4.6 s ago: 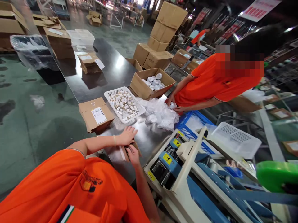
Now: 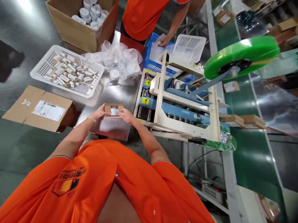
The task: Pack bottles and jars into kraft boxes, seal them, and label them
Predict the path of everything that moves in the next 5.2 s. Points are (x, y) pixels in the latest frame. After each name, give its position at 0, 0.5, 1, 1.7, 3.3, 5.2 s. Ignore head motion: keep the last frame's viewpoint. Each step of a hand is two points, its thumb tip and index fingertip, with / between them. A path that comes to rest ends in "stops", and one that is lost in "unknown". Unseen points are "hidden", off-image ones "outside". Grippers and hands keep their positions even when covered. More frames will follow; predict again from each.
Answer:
small kraft box: (114, 110) (116, 111) (144, 87) hidden hidden hidden
small kraft box: (40, 109) (40, 109) (40, 109) (45, 111) (116, 117) (110, 109)
bagged white jar: (114, 75) (114, 75) (114, 75) (114, 75) (114, 75) (112, 84)
left hand: (112, 113)/(110, 106) (114, 118)/(109, 103) (138, 93)/(137, 80) (41, 112)/(25, 110) (117, 106)/(115, 99) (105, 115)/(106, 102)
right hand: (119, 116)/(117, 116) (122, 112)/(121, 107) (125, 116)/(127, 114) (111, 104)/(109, 103) (113, 115)/(109, 117) (115, 88)/(116, 80)

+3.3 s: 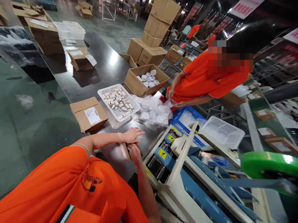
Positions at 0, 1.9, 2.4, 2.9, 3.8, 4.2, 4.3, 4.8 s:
small kraft box: (129, 149) (127, 139) (128, 138) (128, 138) (130, 143) (129, 142) (128, 142) (127, 144)
bagged white jar: (144, 116) (140, 121) (127, 135) hidden hidden hidden hidden (128, 144)
left hand: (137, 140)/(138, 133) (121, 140)/(128, 131) (125, 141)/(130, 129) (127, 142)/(128, 141) (128, 151)/(125, 149) (130, 151)/(132, 146) (129, 150)/(131, 145) (125, 139)/(127, 134)
right hand: (130, 146)/(125, 145) (140, 125)/(144, 119) (121, 139)/(124, 136) (123, 114)/(121, 114) (129, 147)/(128, 146) (134, 147)/(134, 145) (132, 147)/(131, 145) (128, 151)/(127, 151)

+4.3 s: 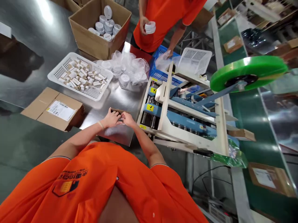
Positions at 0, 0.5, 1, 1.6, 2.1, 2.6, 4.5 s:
small kraft box: (118, 115) (119, 117) (120, 115) (121, 117) (138, 97) hidden hidden
small kraft box: (53, 108) (53, 108) (53, 108) (53, 108) (53, 108) (53, 108) (119, 121)
left hand: (121, 122)/(121, 117) (112, 116)/(112, 109) (115, 111)/(115, 110) (119, 123)/(117, 109) (134, 102)/(134, 91) (146, 109)/(151, 100) (118, 115)/(117, 109)
right hand: (122, 118)/(121, 117) (121, 123)/(120, 124) (123, 118)/(126, 112) (121, 119)/(130, 108) (129, 118)/(133, 116) (131, 119)/(133, 117) (116, 120)/(113, 123)

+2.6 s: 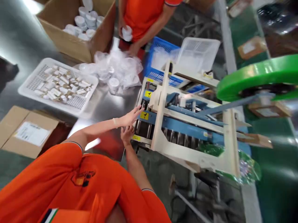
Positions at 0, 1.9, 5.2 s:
small kraft box: (29, 131) (104, 139) hidden
left hand: (136, 120)/(142, 108) (102, 131)/(101, 124) unknown
right hand: (123, 128)/(125, 126) (98, 139)/(97, 140) (55, 100)/(56, 97)

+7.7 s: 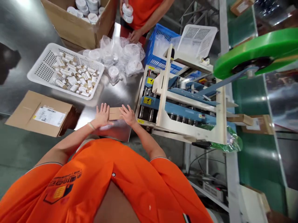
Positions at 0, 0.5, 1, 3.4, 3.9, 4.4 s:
small kraft box: (115, 113) (135, 88) hidden hidden hidden hidden
small kraft box: (40, 113) (40, 113) (40, 113) (115, 117) (113, 121) (123, 119)
left hand: (112, 117)/(108, 106) (131, 94)/(130, 81) (130, 105)/(135, 93) (111, 113)/(108, 116) unknown
right hand: (121, 115)/(119, 109) (124, 115)/(125, 113) (126, 115)/(126, 113) (125, 120)/(118, 115) (124, 126)/(118, 120) (114, 127)/(111, 122)

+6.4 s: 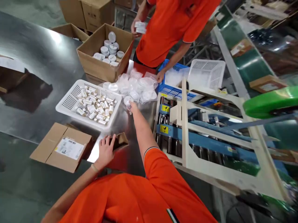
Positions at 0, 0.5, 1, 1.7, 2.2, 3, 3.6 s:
small kraft box: (119, 141) (119, 140) (120, 143) (123, 139) (127, 139) (122, 144) (125, 141)
bagged white jar: hidden (127, 113) (117, 144) hidden hidden (122, 143) hidden
left hand: (111, 148)/(114, 134) (120, 148)/(114, 132) (120, 148)/(119, 137) (123, 148)/(121, 145) (129, 149)/(128, 145) (117, 145)/(116, 135) (122, 146)/(118, 132)

